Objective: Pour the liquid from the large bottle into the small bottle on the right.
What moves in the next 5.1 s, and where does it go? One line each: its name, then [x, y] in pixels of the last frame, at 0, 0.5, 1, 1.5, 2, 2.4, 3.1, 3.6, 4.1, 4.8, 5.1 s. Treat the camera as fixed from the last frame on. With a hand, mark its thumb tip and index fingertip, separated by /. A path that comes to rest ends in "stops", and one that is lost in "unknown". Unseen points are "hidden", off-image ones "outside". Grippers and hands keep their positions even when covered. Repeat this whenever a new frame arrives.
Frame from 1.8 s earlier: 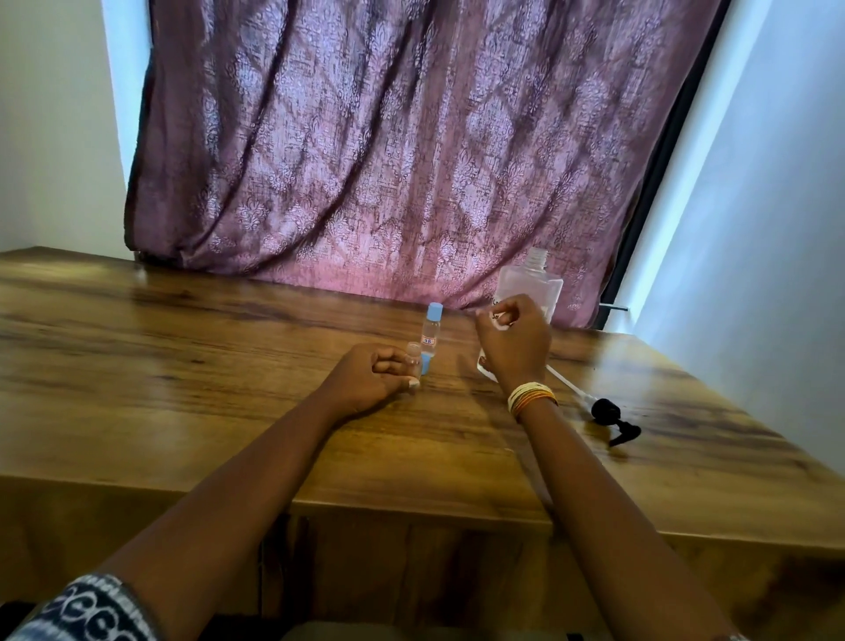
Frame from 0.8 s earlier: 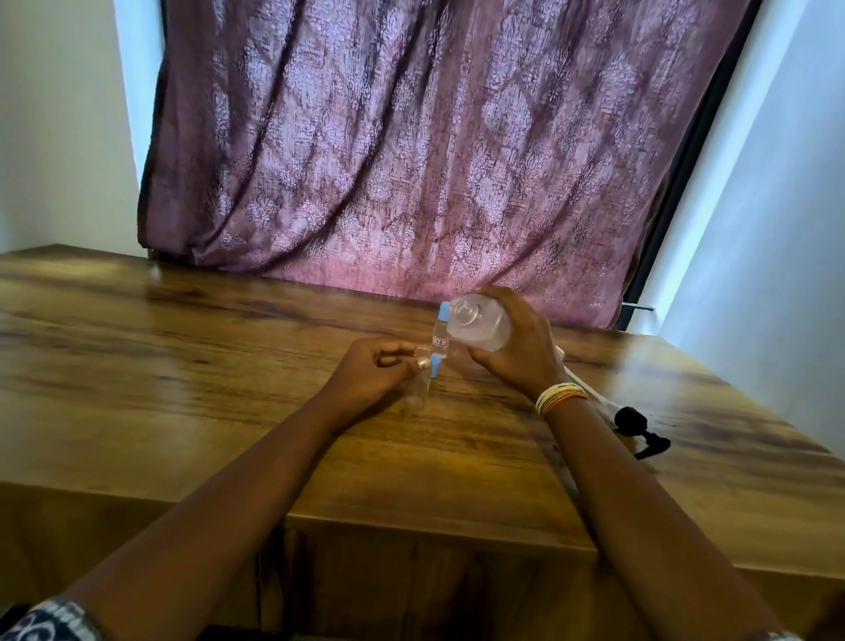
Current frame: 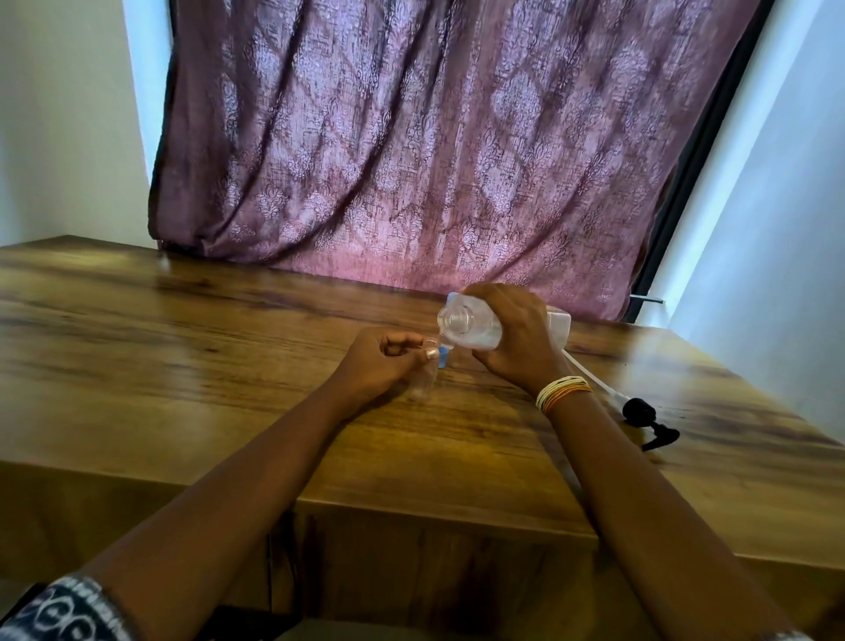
large clear labelled bottle: [504, 326] [505, 322] [504, 317] [504, 316] [504, 315] [505, 313] stops

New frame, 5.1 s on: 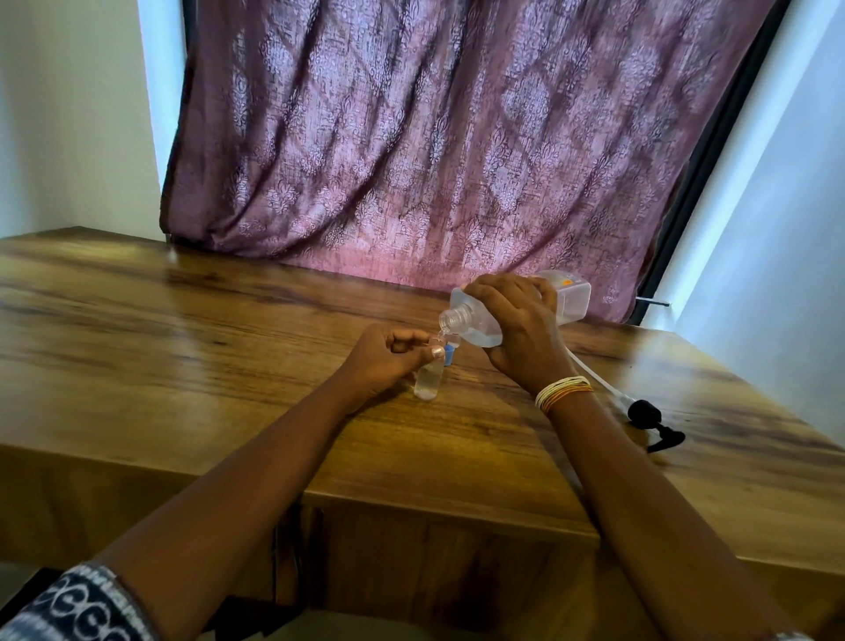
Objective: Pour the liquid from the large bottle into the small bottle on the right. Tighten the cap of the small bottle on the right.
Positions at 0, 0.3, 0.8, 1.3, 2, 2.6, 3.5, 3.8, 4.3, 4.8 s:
small blue cap: [450, 354] [450, 354] [450, 354] [450, 354] [450, 354] [450, 354] [438, 333] [441, 338] stops
left hand: [435, 353]/[440, 339] [436, 352]/[442, 338] [433, 354]/[432, 341] [435, 353]/[438, 342] [436, 354]/[442, 341] [435, 353]/[441, 343] [434, 355]/[444, 342] [438, 371]/[442, 356] stops
right hand: [472, 329]/[470, 288] [471, 329]/[470, 289] [469, 328]/[469, 290] [460, 330]/[471, 290] [507, 285]/[541, 256] [471, 344]/[457, 320] [434, 334]/[444, 326] [437, 334]/[432, 322] [431, 360]/[434, 312] [438, 357]/[439, 303]

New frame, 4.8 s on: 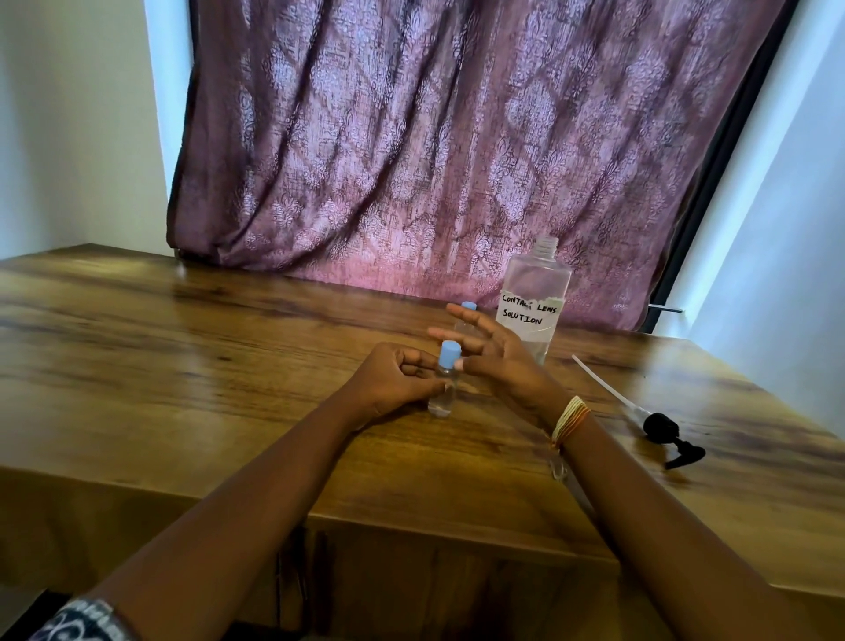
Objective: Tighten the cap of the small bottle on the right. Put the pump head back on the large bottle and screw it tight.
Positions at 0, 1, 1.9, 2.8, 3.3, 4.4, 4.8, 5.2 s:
large clear labelled bottle: [531, 304] [531, 304] [531, 304] [529, 333] [464, 359] [459, 363] stops
small clear bottle: [444, 390] [434, 368] [464, 344] [445, 351] hidden hidden hidden hidden
small blue cap: [450, 354] [440, 336] [470, 317] hidden hidden hidden hidden hidden
black pump head with tube: [660, 428] hidden [679, 435] [631, 376] [627, 365] [675, 34] outside [525, 138]
left hand: [446, 386]/[447, 371] [436, 373]/[441, 350] [470, 332]/[473, 312] [561, 288]/[538, 275] [502, 298]/[494, 278] [502, 312]/[489, 286] stops
right hand: [445, 370]/[446, 315] [462, 353]/[459, 342] [595, 394]/[615, 379] [597, 370]/[601, 362] [617, 348]/[596, 334] [646, 35]/[625, 71] outside [506, 148]/[505, 175]

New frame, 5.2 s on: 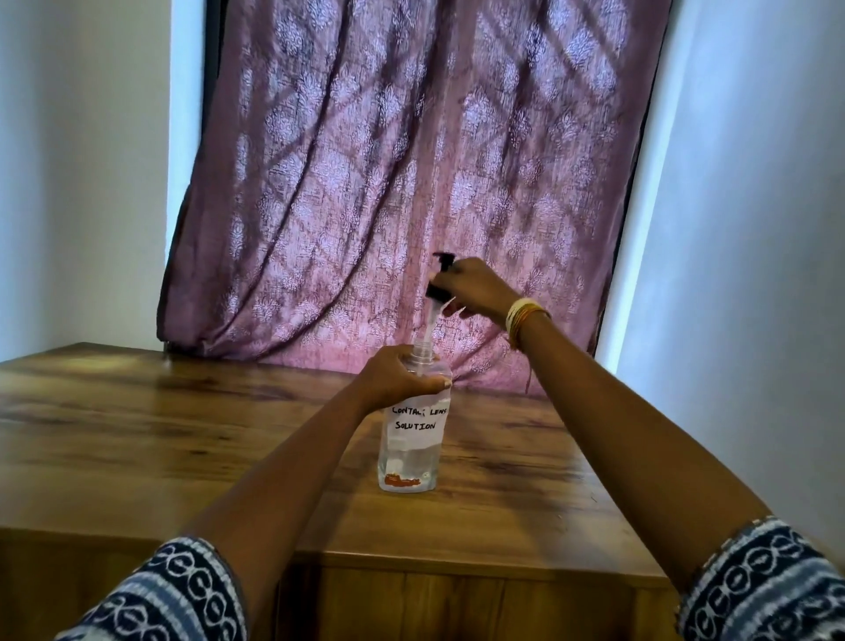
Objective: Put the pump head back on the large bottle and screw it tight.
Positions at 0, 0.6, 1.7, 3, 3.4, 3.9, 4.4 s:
large clear labelled bottle: [415, 424] [415, 423] [414, 424] [414, 425] [422, 419] [467, 396] [462, 380]
black pump head with tube: [441, 288] [424, 337] [425, 335] [426, 336] [429, 338] [477, 331] [470, 323]
left hand: [448, 386]/[439, 368] [438, 397]/[421, 382] [432, 401]/[419, 387] [436, 403]/[422, 385] [412, 485]/[409, 439] [404, 438]/[390, 430] [408, 415]/[393, 406]
right hand: [437, 281]/[439, 295] [401, 329]/[438, 342] [414, 348]/[414, 336] [408, 352]/[417, 331] [412, 461]/[429, 418] [448, 431]/[467, 411] [450, 411]/[463, 391]

